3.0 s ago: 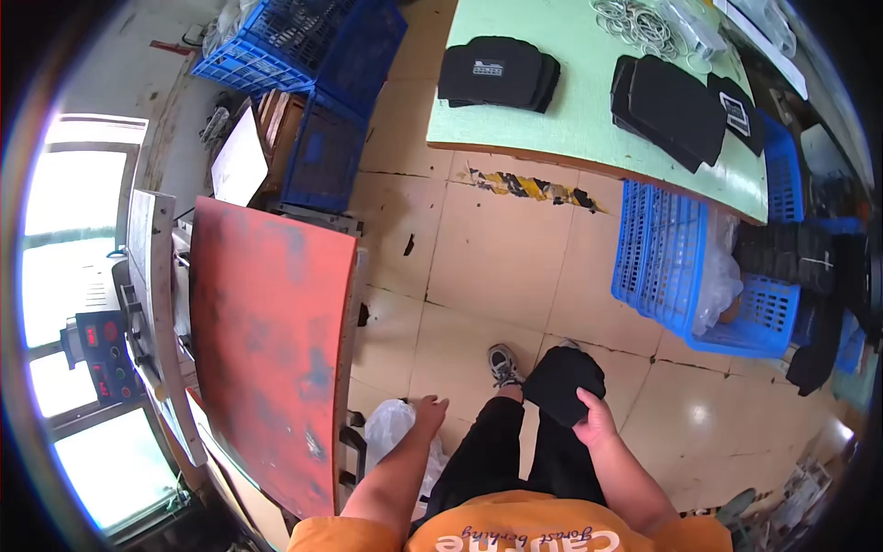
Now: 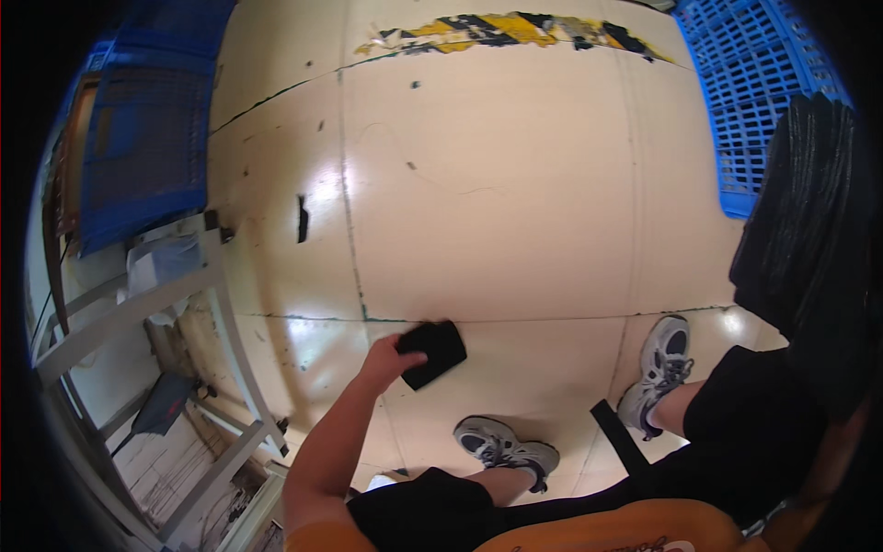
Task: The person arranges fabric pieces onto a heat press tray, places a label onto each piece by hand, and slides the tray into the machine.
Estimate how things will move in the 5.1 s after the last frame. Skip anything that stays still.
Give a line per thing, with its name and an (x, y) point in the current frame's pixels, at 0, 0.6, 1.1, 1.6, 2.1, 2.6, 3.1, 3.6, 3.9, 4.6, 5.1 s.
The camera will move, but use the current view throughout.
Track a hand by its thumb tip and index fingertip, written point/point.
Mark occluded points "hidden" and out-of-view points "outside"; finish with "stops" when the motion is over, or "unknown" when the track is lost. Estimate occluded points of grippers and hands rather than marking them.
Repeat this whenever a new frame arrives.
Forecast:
stack of black fabric pieces: hidden (819, 259) (647, 508) (658, 538) hidden hidden hidden hidden hidden hidden hidden
black fabric piece: (432, 353) (469, 378) (502, 382) hidden hidden hidden hidden hidden hidden hidden hidden
left hand: (418, 359)/(409, 348) (457, 379)/(447, 368) (481, 393)/(469, 391) outside/(581, 549) unknown

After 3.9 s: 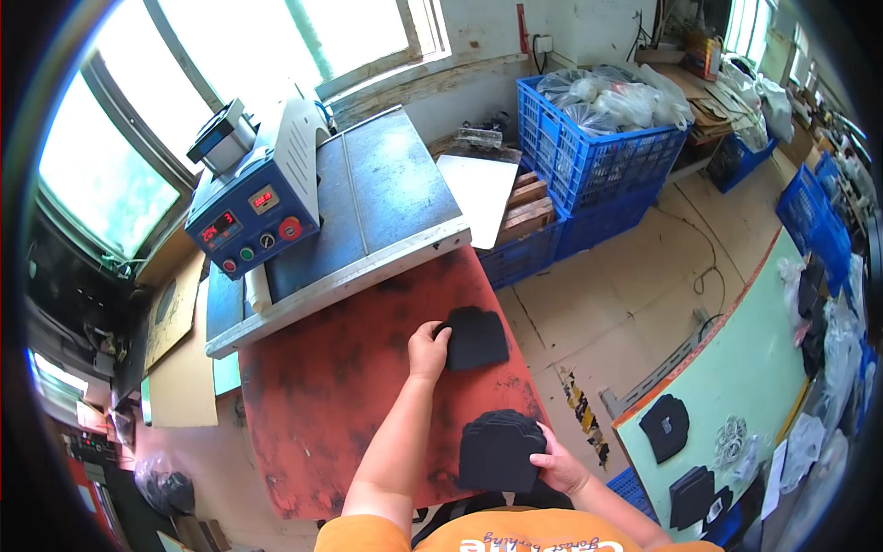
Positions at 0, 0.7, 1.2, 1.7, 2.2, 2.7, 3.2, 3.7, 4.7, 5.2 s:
stack of black fabric pieces: (501, 451) (502, 448) (497, 446) (495, 447) (496, 448) (515, 455) (531, 469) (529, 468) (576, 472) (429, 460)
left hand: (451, 328)/(448, 324) (464, 371)/(449, 357) unknown
right hand: (534, 456)/(531, 422) (529, 446)/(530, 422) (527, 449)/(526, 421) (525, 444)/(528, 420) (530, 449)/(530, 423) (548, 458)/(545, 433) (564, 475)/(560, 442) (564, 472)/(561, 443) (622, 471)/(594, 449) (450, 469)/(440, 437)

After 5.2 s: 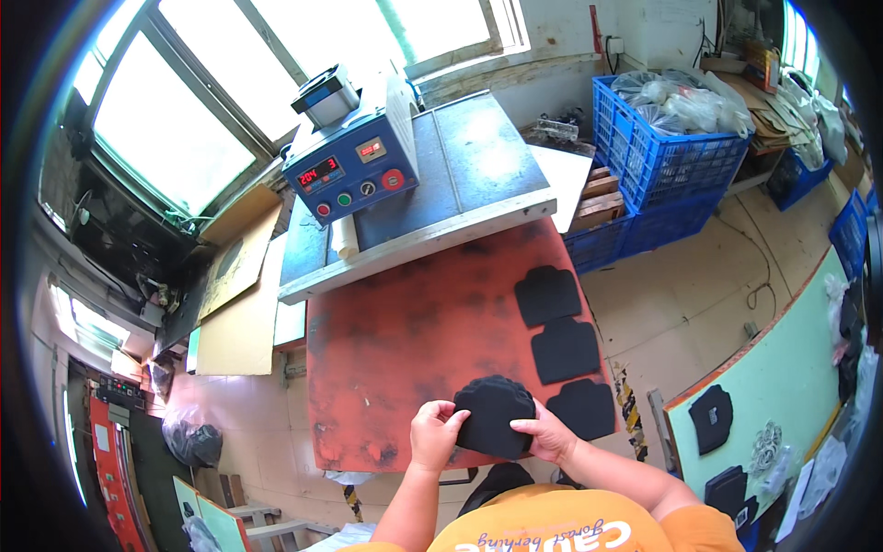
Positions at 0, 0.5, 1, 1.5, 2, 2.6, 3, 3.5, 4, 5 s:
stack of black fabric pieces: (494, 417) (484, 404) (482, 420) (480, 418) (485, 422) (501, 459) (500, 456) (515, 483) (524, 501) (425, 417)
black fabric piece: hidden (468, 419) (465, 325) (489, 314) stops
left hand: (467, 411)/(457, 407) (448, 449)/(440, 441) (448, 330)/(448, 318) (466, 321)/(468, 306) (460, 389)/(457, 378) (480, 365)/(474, 359) (476, 412)/(467, 401) (474, 419)/(471, 420) (486, 415)/(483, 414) (397, 440)/(398, 438)
right hand: (515, 424)/(508, 394) (503, 409)/(506, 387) (506, 422)/(509, 400) (505, 426)/(506, 402) (513, 427)/(514, 409) (530, 470)/(527, 445) (527, 466)/(526, 443) (537, 491)/(539, 464) (544, 519)/(544, 487) (433, 427)/(442, 410)

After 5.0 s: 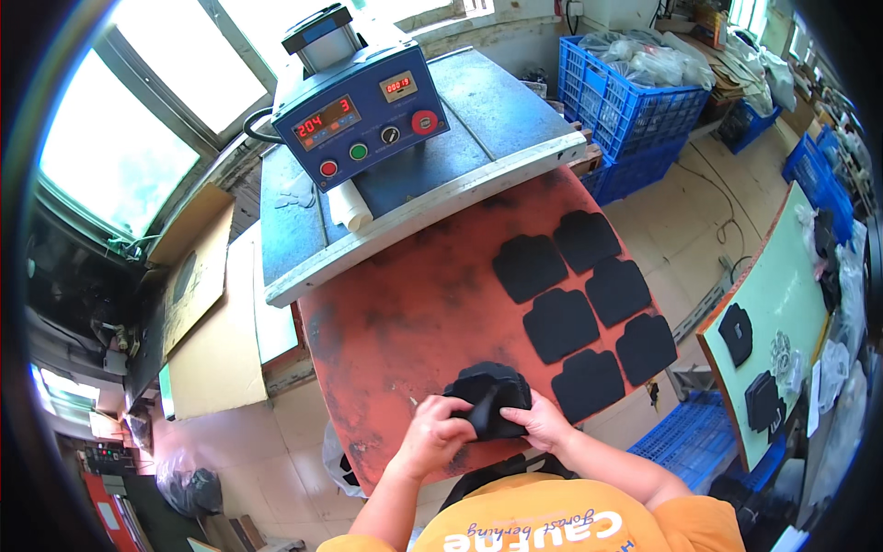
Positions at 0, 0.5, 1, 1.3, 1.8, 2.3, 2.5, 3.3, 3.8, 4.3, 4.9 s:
stack of black fabric pieces: (490, 400) (481, 413) (481, 414) (487, 411) (511, 449) (515, 448) (515, 449) (534, 459) (546, 485) (473, 454) (423, 422)
black fabric piece: (483, 407) (452, 336) (460, 301) stops
black fabric piece: hidden hidden hidden hidden hidden hidden hidden (517, 464) (522, 415) stops
left hand: (467, 437)/(469, 434) (419, 337)/(419, 338) (427, 291)/(425, 293) (453, 391)/(447, 387) (460, 346)/(455, 343) (463, 375)/(451, 364) (486, 444)/(479, 432) (479, 451)/(476, 450) (489, 399)/(485, 398) (441, 448)/(433, 441) (396, 435)/(395, 426)
right hand: (504, 409)/(500, 387) (510, 407)/(506, 389) (509, 412)/(504, 392) (517, 411)/(511, 395) (536, 451)/(528, 434) (539, 451)/(530, 433) (539, 450)/(532, 433) (555, 459)/(544, 445) (571, 483)/(558, 462) (499, 459)/(486, 438) (452, 413)/(443, 404)

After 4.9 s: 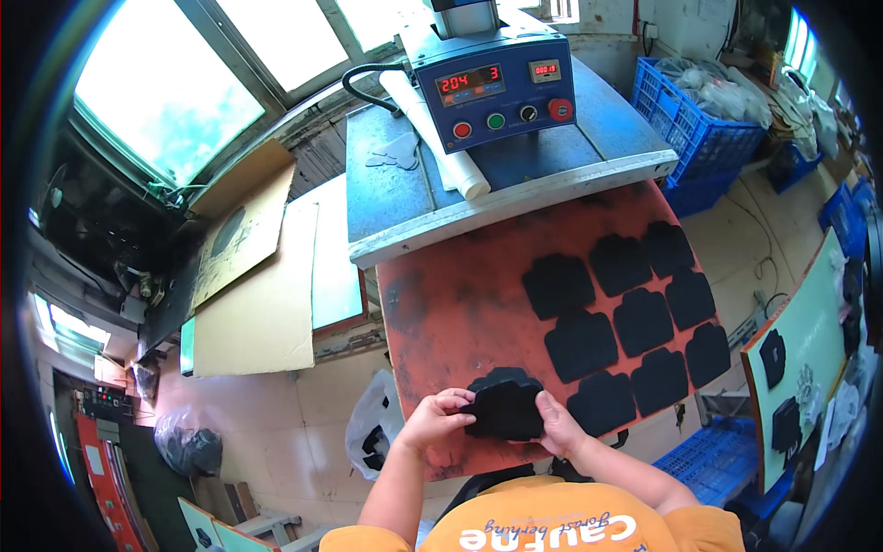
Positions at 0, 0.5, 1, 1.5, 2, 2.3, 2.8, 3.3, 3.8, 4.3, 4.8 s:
stack of black fabric pieces: (505, 404) (504, 416) (507, 420) (519, 454) (526, 464) (530, 462) (534, 467) (542, 500) (498, 468) (449, 429) (452, 443)
black fabric piece: (502, 413) (486, 316) (494, 308) stops
black fabric piece: hidden hidden hidden hidden hidden hidden hidden hidden hidden (441, 435) (423, 365)
left hand: (474, 415)/(474, 406) (464, 318)/(460, 315) (469, 350)/(461, 340) (476, 370)/(473, 370) (478, 369)/(467, 362) (503, 452)/(497, 442) (491, 438)/(487, 438) (493, 418)/(486, 418) (469, 459)/(463, 452) (411, 421)/(410, 423) (404, 346)/(402, 348)
right hand: (538, 397)/(524, 389) (528, 417)/(527, 397) (528, 429)/(525, 407) (541, 458)/(536, 439) (549, 468)/(544, 449) (553, 465)/(547, 448) (552, 482)/(550, 452) (566, 511)/(558, 489) (517, 479)/(509, 455) (482, 416)/(468, 417) (478, 437)/(470, 425)

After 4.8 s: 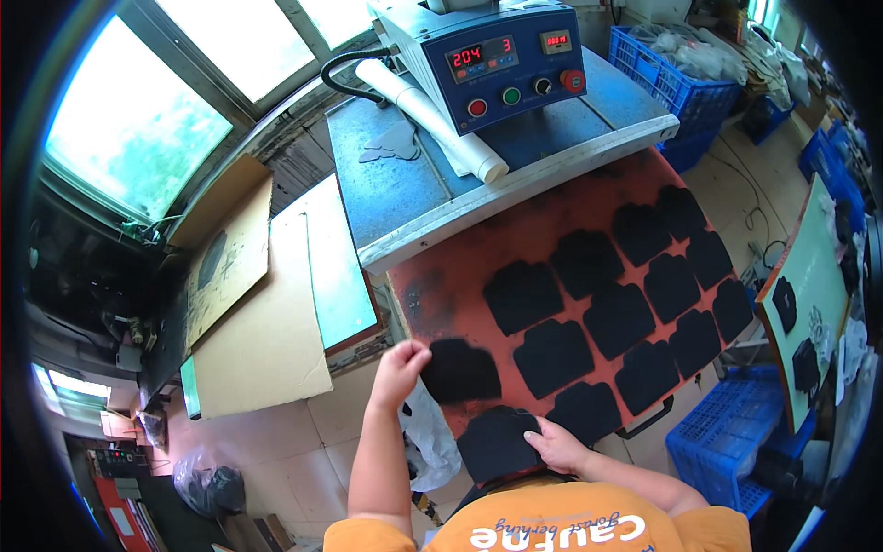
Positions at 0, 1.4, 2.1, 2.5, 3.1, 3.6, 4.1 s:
stack of black fabric pieces: (499, 444) (528, 473) (543, 482) (558, 502) (585, 492) (584, 449) (740, 388)
black fabric piece: (459, 371) (456, 323) stops
black fabric piece: hidden hidden (528, 462) (504, 439) (493, 431) (497, 441) hidden
left hand: (431, 354)/(429, 357) (446, 384)/(432, 376) (489, 460)/(484, 462) (470, 432)/(466, 434) (448, 401)/(436, 390) (537, 440)/(537, 422) (683, 407)/(688, 388)
right hand: (526, 433)/(514, 422) (548, 466)/(535, 456) (567, 480)/(553, 469) (581, 498)/(568, 493) (607, 491)/(596, 485) (606, 457)/(598, 440) (740, 410)/(738, 406)

